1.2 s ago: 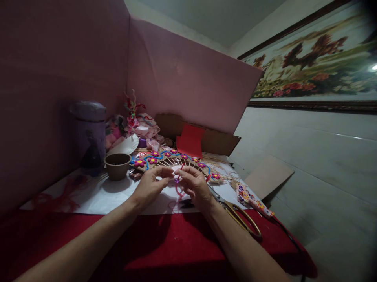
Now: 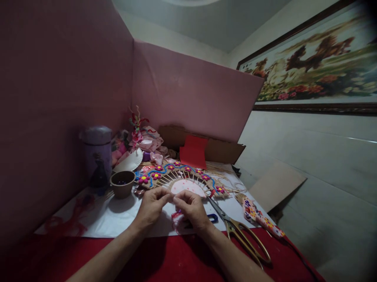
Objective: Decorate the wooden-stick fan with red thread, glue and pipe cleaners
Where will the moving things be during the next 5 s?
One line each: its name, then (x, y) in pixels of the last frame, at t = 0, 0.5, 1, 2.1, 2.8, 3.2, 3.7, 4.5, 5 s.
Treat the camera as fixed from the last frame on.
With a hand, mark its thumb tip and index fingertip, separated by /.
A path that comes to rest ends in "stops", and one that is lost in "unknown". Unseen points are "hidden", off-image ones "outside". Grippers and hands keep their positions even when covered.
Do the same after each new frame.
small brown cup: (123, 184) (123, 184) (123, 184) (125, 196) (120, 193) (124, 199) (124, 212) (127, 209) (122, 209)
left hand: (173, 195)/(172, 199) (172, 194)/(169, 202) (158, 179)/(157, 182) (113, 208)/(124, 212) (118, 205)/(122, 204) (125, 213)/(123, 217) (110, 223)/(117, 226) (119, 221)/(124, 225) (119, 223)/(123, 228)

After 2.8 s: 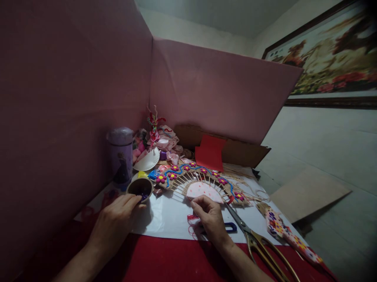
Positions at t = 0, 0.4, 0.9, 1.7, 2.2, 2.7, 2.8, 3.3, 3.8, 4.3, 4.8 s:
small brown cup: (140, 190) (144, 197) (144, 209) (146, 206) (142, 205) (142, 208) (143, 207) (141, 206) (143, 205) (142, 208) (142, 208)
left hand: (139, 203)/(143, 201) (146, 211)/(143, 214) (132, 218)/(138, 221) (140, 217)/(144, 221) (139, 219)/(143, 222) (137, 216)/(143, 216) (138, 218)/(144, 217) (136, 219)/(140, 219) (138, 215)/(138, 220) (144, 215)/(142, 218) (135, 218)/(136, 214)
right hand: (191, 201)/(194, 208) (191, 202)/(193, 209) (190, 204)/(192, 210) (189, 205)/(191, 210) (188, 206)/(191, 211) stops

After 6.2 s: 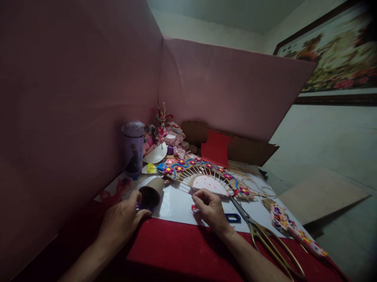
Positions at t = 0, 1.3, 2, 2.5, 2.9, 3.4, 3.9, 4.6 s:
small brown cup: (151, 193) (151, 177) (149, 175) stops
purple beads: (139, 208) (139, 208) (139, 208) (149, 209) (149, 210) hidden hidden hidden
left hand: (146, 208)/(141, 202) (142, 175)/(139, 184) (143, 211)/(142, 208) (138, 200)/(143, 203) (152, 166)/(147, 169) (153, 207)/(153, 210) (155, 171)/(148, 173) (191, 175)/(187, 182)

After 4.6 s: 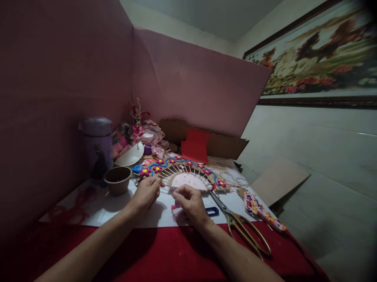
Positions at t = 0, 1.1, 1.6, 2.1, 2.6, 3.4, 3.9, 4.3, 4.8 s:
right hand: (173, 193)/(175, 198) (178, 188)/(180, 192) (179, 187)/(180, 191) (176, 189)/(178, 194) (174, 190)/(176, 193) stops

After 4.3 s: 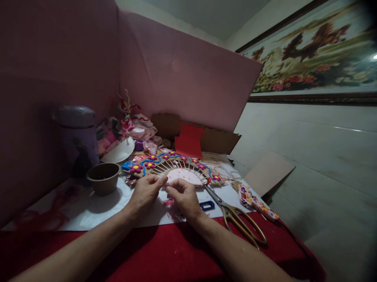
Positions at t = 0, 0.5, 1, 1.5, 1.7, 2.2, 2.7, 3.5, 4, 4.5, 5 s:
left hand: (169, 174)/(162, 187) (172, 179)/(167, 186) (170, 176)/(160, 187) (158, 177)/(155, 176) (161, 173)/(157, 175) (163, 176)/(164, 175) (165, 178)/(164, 179) (167, 180)/(165, 179) (167, 182)/(164, 180) (168, 181)/(165, 181) (169, 183)/(166, 183)

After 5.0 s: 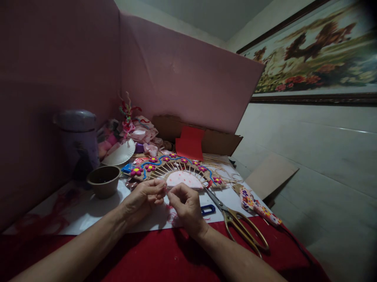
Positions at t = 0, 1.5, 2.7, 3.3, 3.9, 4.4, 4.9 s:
left hand: (169, 187)/(166, 187) (168, 186)/(166, 188) (169, 187)/(167, 188) (170, 189)/(169, 185) (170, 192)/(170, 185) (170, 184)/(167, 192) (167, 180)/(162, 190)
right hand: (168, 193)/(170, 201) (168, 193)/(171, 199) (168, 192)/(170, 198) (168, 191)/(170, 196) (166, 194)/(169, 192) (167, 191)/(169, 191) (168, 191)/(168, 186)

